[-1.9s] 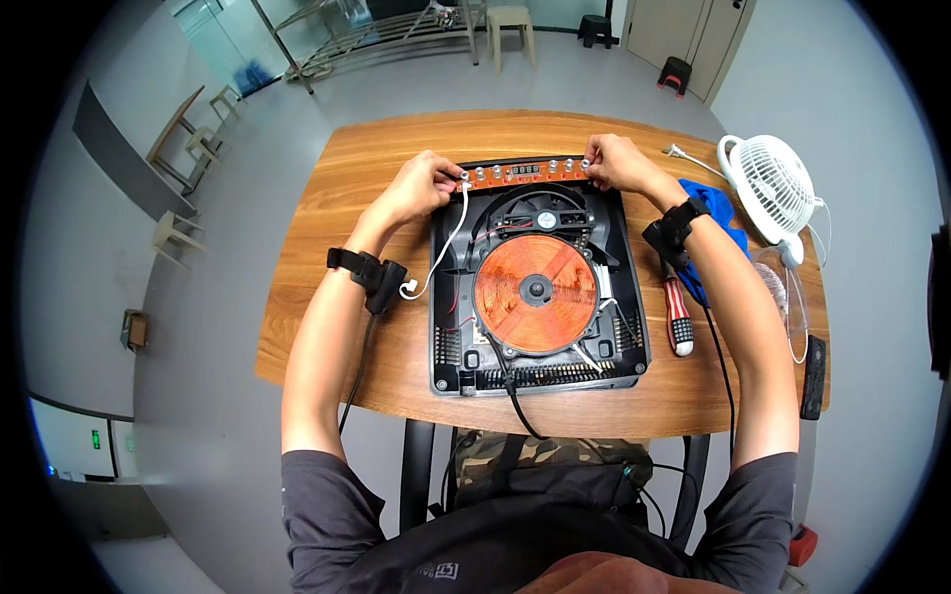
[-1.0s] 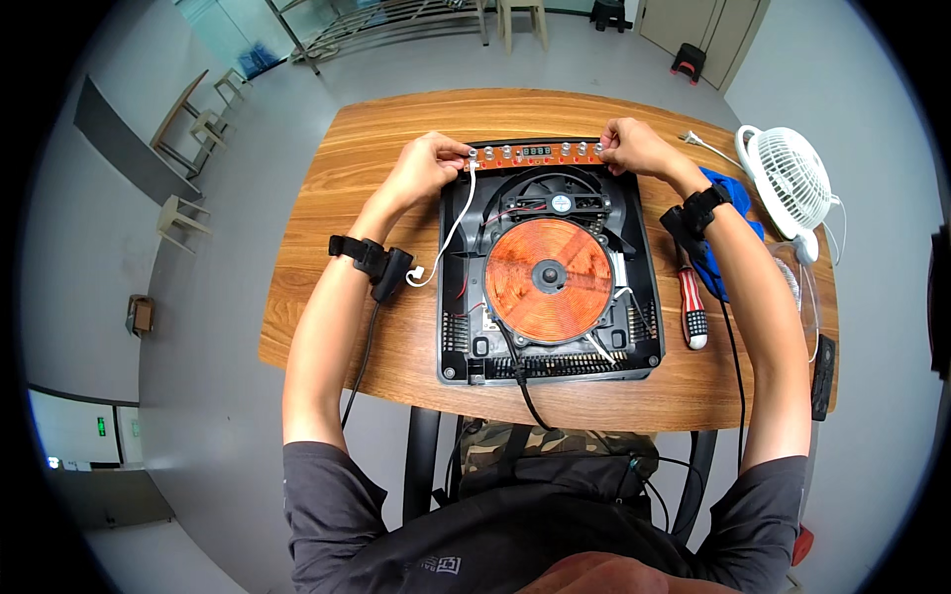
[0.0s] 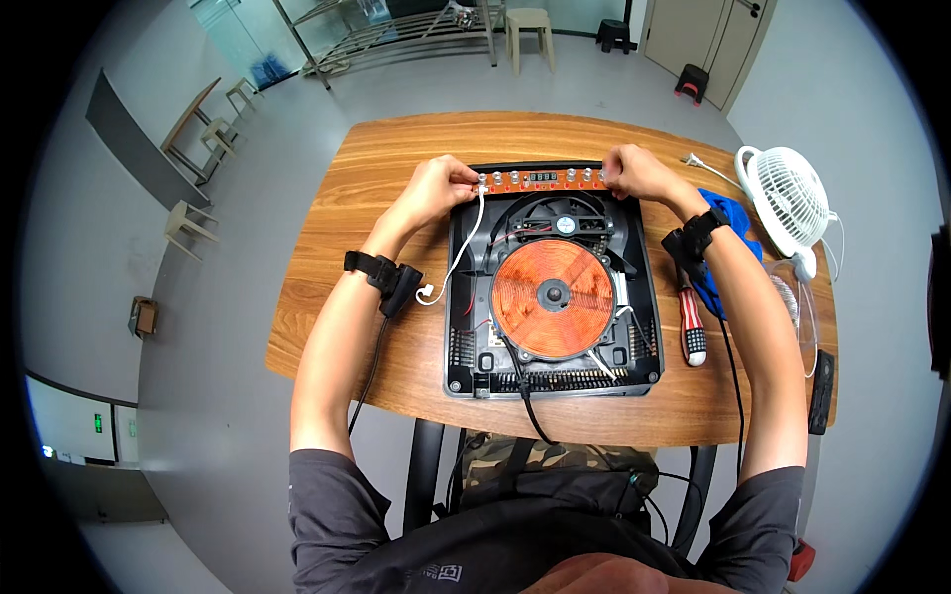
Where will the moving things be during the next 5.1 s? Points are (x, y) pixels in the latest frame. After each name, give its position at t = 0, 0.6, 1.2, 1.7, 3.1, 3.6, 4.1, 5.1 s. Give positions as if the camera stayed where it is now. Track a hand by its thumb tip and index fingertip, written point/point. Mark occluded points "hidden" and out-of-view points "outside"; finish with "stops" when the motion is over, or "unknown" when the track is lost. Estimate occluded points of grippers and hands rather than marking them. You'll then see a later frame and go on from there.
red and white screwdriver: (689, 313) (689, 313) (689, 313) (689, 313) hidden (688, 306) (686, 285) (677, 280)
left hand: (472, 192)/(473, 178) (470, 193)/(473, 181) (468, 195)/(472, 181) (469, 194)/(472, 181) (388, 291)/(391, 279) (391, 285)/(390, 279) (398, 295)/(396, 287) (391, 290)/(395, 284)
right hand: (609, 180)/(612, 177) (607, 182)/(612, 179) (605, 181)/(610, 176) (604, 179)/(609, 176) (604, 259)/(611, 248) (682, 286)/(697, 276) (677, 295)/(691, 285) (678, 297)/(683, 281)

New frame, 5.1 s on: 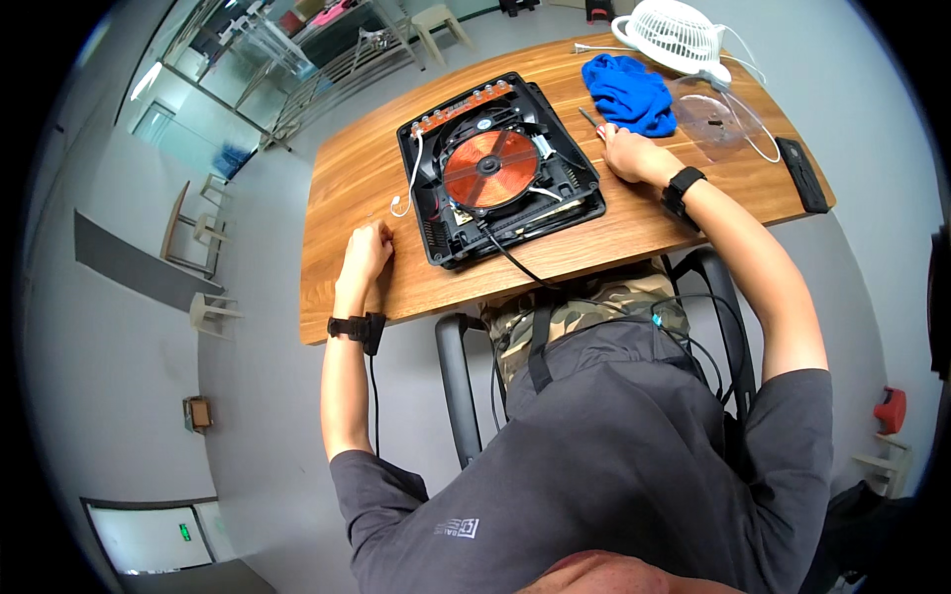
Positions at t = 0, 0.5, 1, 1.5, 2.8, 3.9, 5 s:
red and white screwdriver: (602, 132) (601, 133) (599, 133) (605, 127) (521, 127) (524, 124) (499, 48)
left hand: (384, 240)/(387, 235) (380, 243)/(380, 238) (380, 239)/(382, 232) (396, 177)/(396, 177) (481, 161)/(475, 152) (486, 156)/(486, 141) (509, 92)/(506, 83)
right hand: (613, 147)/(613, 136) (611, 146)/(608, 136) (610, 147)/(606, 134) (609, 137)/(617, 129) (540, 129)/(542, 109) (532, 129)/(541, 103) (481, 37)/(488, 18)

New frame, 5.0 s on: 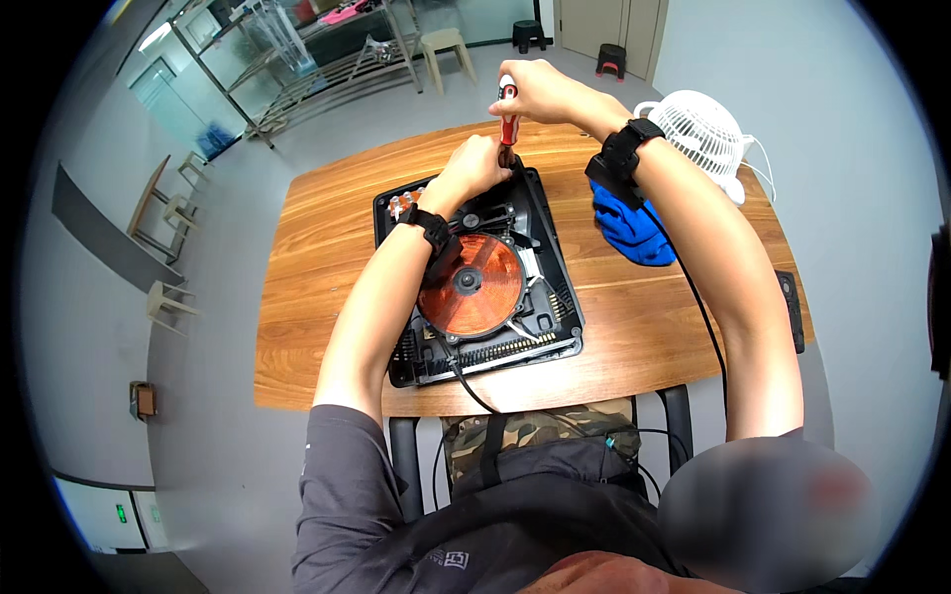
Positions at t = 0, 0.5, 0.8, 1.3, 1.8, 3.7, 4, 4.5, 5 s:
left hand: (506, 174)/(505, 161) (505, 177)/(505, 164) (508, 176)/(506, 163) (506, 168)/(505, 156) (512, 136)/(499, 132) stops
right hand: (491, 110)/(504, 85) (489, 114)/(503, 91) (486, 114)/(500, 89) (491, 113)/(499, 91) (477, 113)/(502, 98) (484, 112)/(496, 105) (482, 112)/(503, 102) stops

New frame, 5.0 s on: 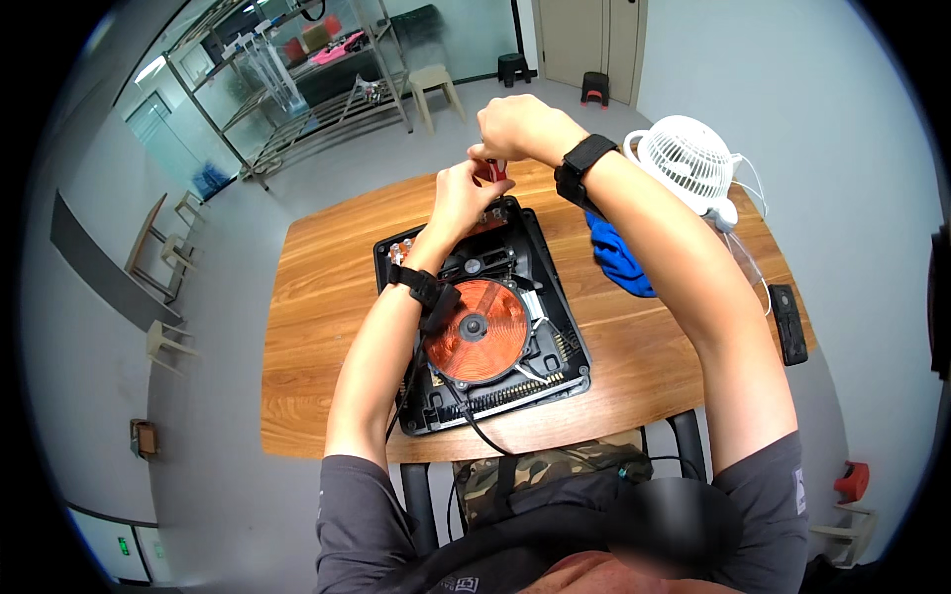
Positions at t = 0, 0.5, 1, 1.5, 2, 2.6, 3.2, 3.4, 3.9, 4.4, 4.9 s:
left hand: (507, 183)/(494, 178) (516, 186)/(499, 178) (514, 183)/(506, 170) (510, 184)/(503, 171) (515, 184)/(508, 169) (513, 188)/(505, 173) (521, 188)/(513, 172) (518, 186)/(508, 172) (486, 197)/(484, 184) (333, 315)/(332, 309) (368, 333)/(365, 330)
right hand: (478, 155)/(502, 143) (474, 158)/(510, 144) (489, 155)/(514, 134) (484, 158)/(503, 134) (491, 152)/(522, 131) (486, 154)/(518, 139) (494, 155)/(530, 140) (486, 162)/(507, 136) (486, 152)/(519, 144) (495, 148)/(520, 139) (490, 159)/(507, 149)

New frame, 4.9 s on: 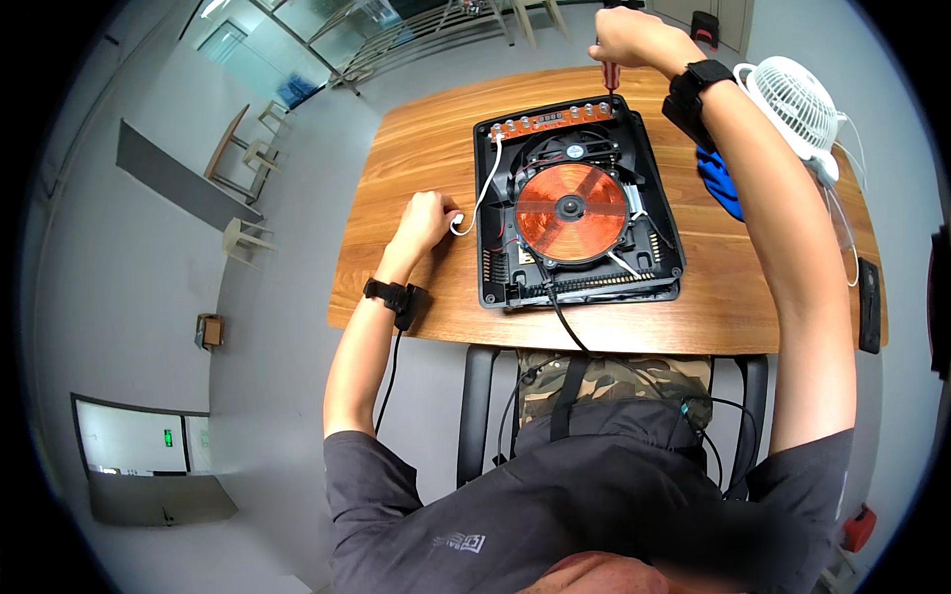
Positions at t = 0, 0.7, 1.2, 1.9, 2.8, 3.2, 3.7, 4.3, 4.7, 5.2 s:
red and white screwdriver: (611, 73) (595, 78) (601, 62) (573, 118) (574, 131) (579, 129) (583, 127) stops
small metal screw: hidden (439, 203) (539, 145) hidden hidden hidden hidden hidden hidden hidden
left hand: (457, 212)/(455, 210) (439, 193)/(437, 196) (534, 147)/(531, 146) (572, 171)/(566, 169) (571, 178)/(569, 173) stops
right hand: (600, 51)/(618, 47) (577, 52)/(583, 46) (590, 37)/(612, 40) (561, 88)/(584, 73) (558, 100)/(580, 85) (569, 98)/(583, 88) (571, 96)/(584, 85) (569, 97)/(583, 84) (567, 102)/(585, 86) (574, 103)/(594, 87)

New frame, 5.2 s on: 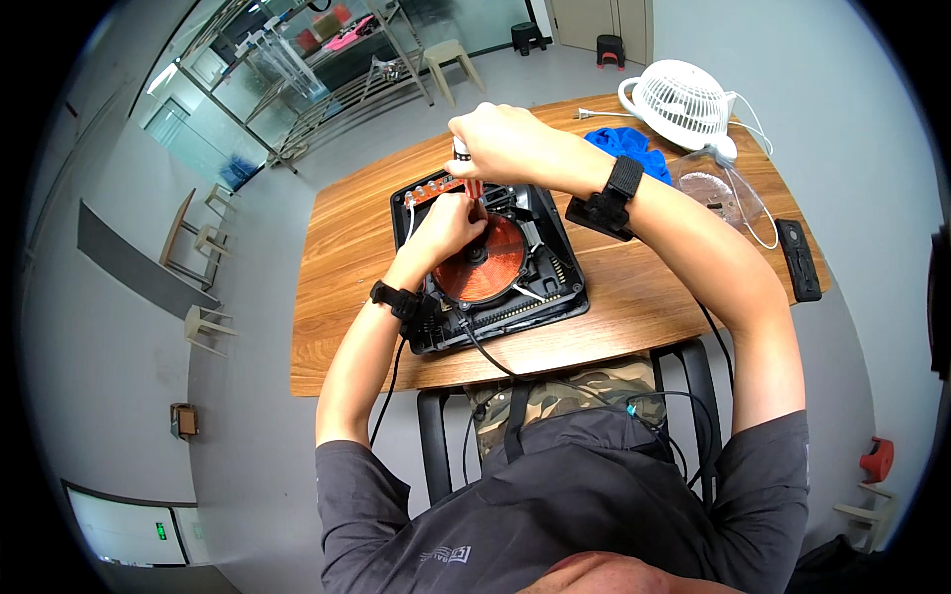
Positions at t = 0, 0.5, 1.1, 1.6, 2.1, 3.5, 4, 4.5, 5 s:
red and white screwdriver: (473, 186) (479, 178) (485, 173) (487, 143) (492, 107) (488, 116) (488, 117) (491, 116) (483, 117)
left hand: (481, 225)/(479, 219) (491, 221)/(482, 216) (486, 223)/(481, 210) (490, 189)/(483, 183) (497, 152)/(493, 148) (496, 155)/(492, 155) (495, 155)/(491, 155) (499, 134)/(486, 131) (498, 118)/(485, 123)
right hand: (456, 166)/(473, 147) (456, 161)/(483, 138) (463, 155)/(492, 135) (463, 127)/(491, 108) (470, 92)/(495, 84) (466, 101)/(486, 93) (467, 101)/(486, 93) (473, 99)/(493, 103) (472, 105)/(467, 83)

